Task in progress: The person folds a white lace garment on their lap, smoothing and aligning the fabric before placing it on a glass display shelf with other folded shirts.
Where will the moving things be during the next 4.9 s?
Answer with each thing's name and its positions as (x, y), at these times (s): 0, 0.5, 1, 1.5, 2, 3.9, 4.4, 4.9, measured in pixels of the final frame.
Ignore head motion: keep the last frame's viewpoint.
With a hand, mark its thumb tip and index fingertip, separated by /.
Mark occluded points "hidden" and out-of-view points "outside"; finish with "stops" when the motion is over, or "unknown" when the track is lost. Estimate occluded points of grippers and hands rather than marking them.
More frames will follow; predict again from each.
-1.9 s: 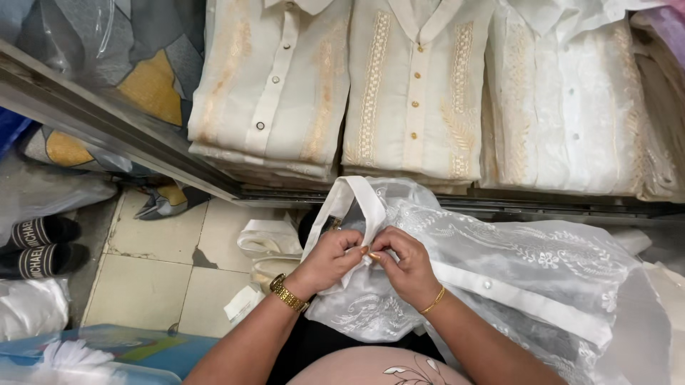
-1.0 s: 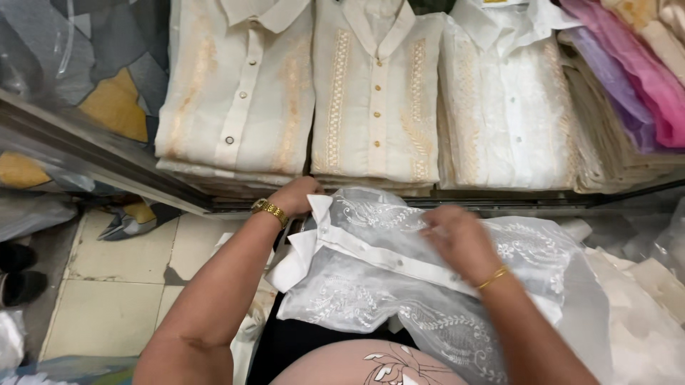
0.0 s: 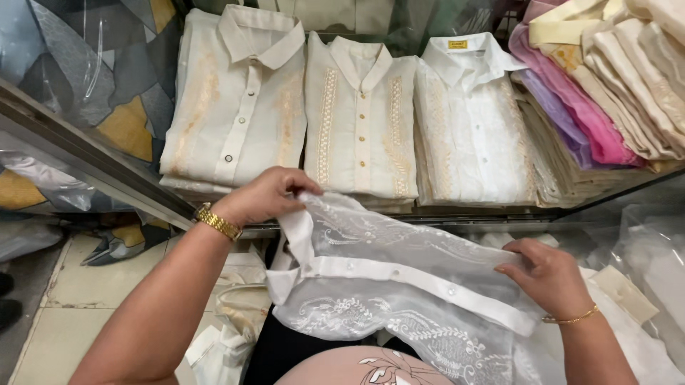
sheer white lace shirt with dark collar label: (407, 278) (410, 264) (485, 117) (393, 244) (392, 278) (311, 228) (330, 241) (350, 256)
left hand: (307, 211)/(322, 201) (298, 184)/(299, 188) outside (238, 259)/(244, 264) (229, 296)/(250, 284) unknown
right hand: (501, 274)/(509, 257) (550, 280)/(553, 282) unknown

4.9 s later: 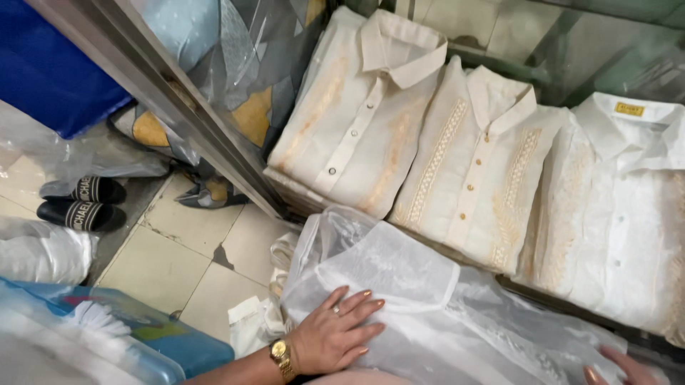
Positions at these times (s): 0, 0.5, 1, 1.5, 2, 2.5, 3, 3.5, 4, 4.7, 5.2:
sheer white lace shirt with dark collar label: (423, 315) (424, 326) (445, 322) (445, 335) (451, 350) (445, 351) (443, 347) (443, 334) (438, 340) (436, 340) (458, 357)
left hand: (368, 352)/(380, 333) (382, 359)/(390, 341) (380, 356)/(390, 339) (375, 354)/(392, 327) (361, 374)/(379, 369) (353, 371)/(383, 342) outside/(416, 356) (389, 378)/(414, 342) (392, 375)/(412, 343) (394, 374)/(410, 345) (508, 348)/(549, 333)

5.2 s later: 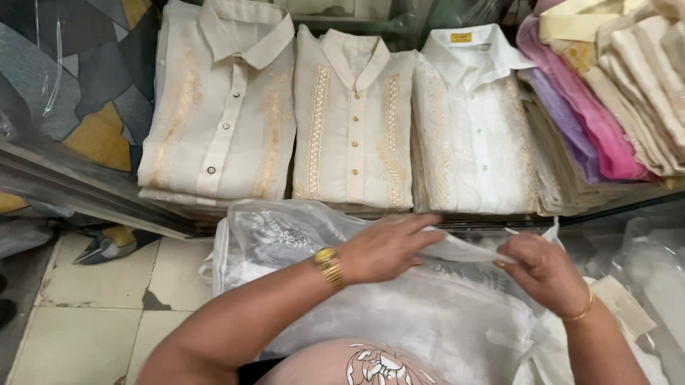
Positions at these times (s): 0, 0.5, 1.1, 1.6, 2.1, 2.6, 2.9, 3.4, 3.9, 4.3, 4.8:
sheer white lace shirt with dark collar label: (385, 294) (395, 284) (394, 290) (393, 300) (400, 295) (381, 285) (377, 286) (372, 282) (387, 292) (382, 296) (378, 293)
left hand: (418, 269)/(442, 242) (331, 207)/(325, 203) (270, 374)/(293, 320) (347, 275)/(367, 241) (325, 250)/(343, 218) (258, 279)/(255, 230) (239, 258)/(247, 239) (446, 374)/(458, 342) (322, 295)/(329, 258) (325, 298)/(328, 261) (329, 302)/(334, 265)
right hand: (504, 267)/(502, 262) (583, 274)/(588, 270) (562, 374)/(564, 349) (559, 297)/(529, 260) (601, 309)/(612, 297) (465, 326)/(484, 289) (476, 331)/(494, 294) (477, 317)/(465, 280) (534, 354)/(553, 339) (531, 380)/(490, 379) (513, 330)/(509, 323)

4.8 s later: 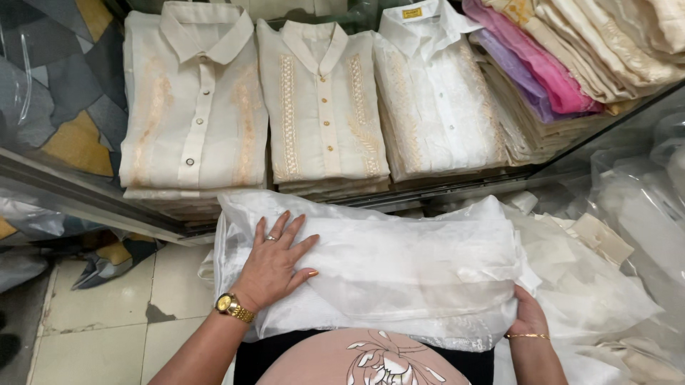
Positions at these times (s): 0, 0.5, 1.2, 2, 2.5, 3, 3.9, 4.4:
sheer white lace shirt with dark collar label: (369, 267) (370, 259) (306, 236) (267, 250) (295, 259) (259, 286) (380, 235) (465, 27)
left hand: (320, 278)/(320, 243) (480, 328)/(504, 290) (290, 266)/(320, 243) (287, 310)/(292, 270) (292, 289)/(292, 262) (247, 267)/(276, 278) (315, 283)/(335, 251) (387, 67)/(396, 48)
right hand: (504, 284)/(500, 280) (521, 286)/(511, 273) (331, 283)/(332, 254) (283, 322)/(271, 290) (365, 248)/(358, 252) (337, 321)/(314, 309) (473, 242)/(456, 202) (546, 17)/outside

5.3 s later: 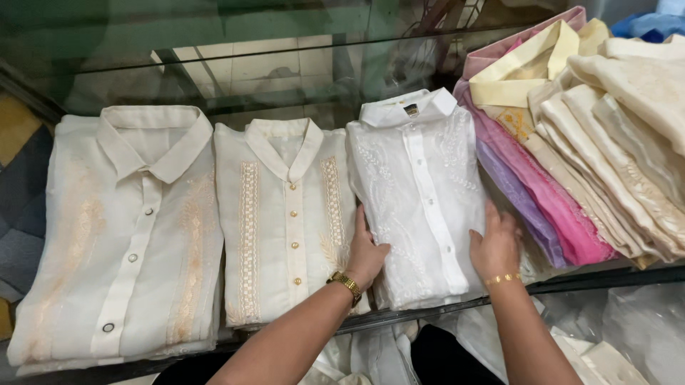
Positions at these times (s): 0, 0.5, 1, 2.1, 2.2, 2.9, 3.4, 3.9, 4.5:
sheer white embroidered shirt with wide collar: hidden hidden hidden (353, 354) (337, 357) (332, 360) (324, 382) outside outside
left hand: (390, 252)/(360, 207) (451, 208)/(459, 170) (443, 195)/(449, 164) (299, 378)/(296, 371) (292, 376)/(284, 378) (269, 378)/(282, 368) outside outside outside/(158, 361)
right hand: (469, 239)/(487, 204) (413, 309)/(416, 264) (410, 308)/(412, 264) (375, 384)/(378, 352) outside/(369, 351) outside outside outside outside/(389, 378)

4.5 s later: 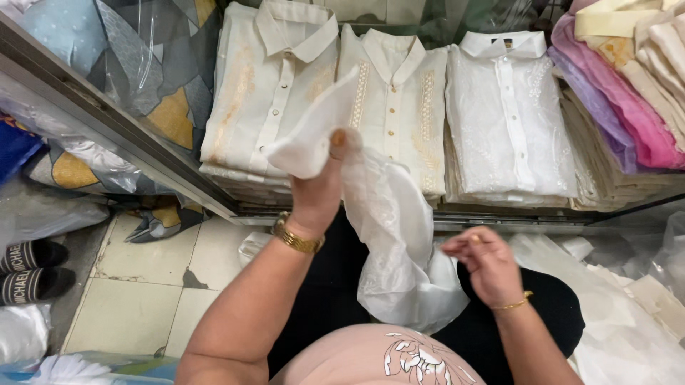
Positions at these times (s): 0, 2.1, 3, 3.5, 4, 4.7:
sheer white embroidered shirt with wide collar: (385, 219) (440, 241) (430, 253) stops
left hand: (346, 138)/(342, 132) (234, 198)/(234, 192) (428, 283)/(421, 277) (440, 268)/(440, 267) (438, 270)/(436, 268) (440, 266)/(432, 267)
right hand: (463, 252)/(456, 244) outside (450, 256)/(452, 251) (453, 260)/(452, 259) (448, 265)/(439, 261) (451, 261)/(446, 263)

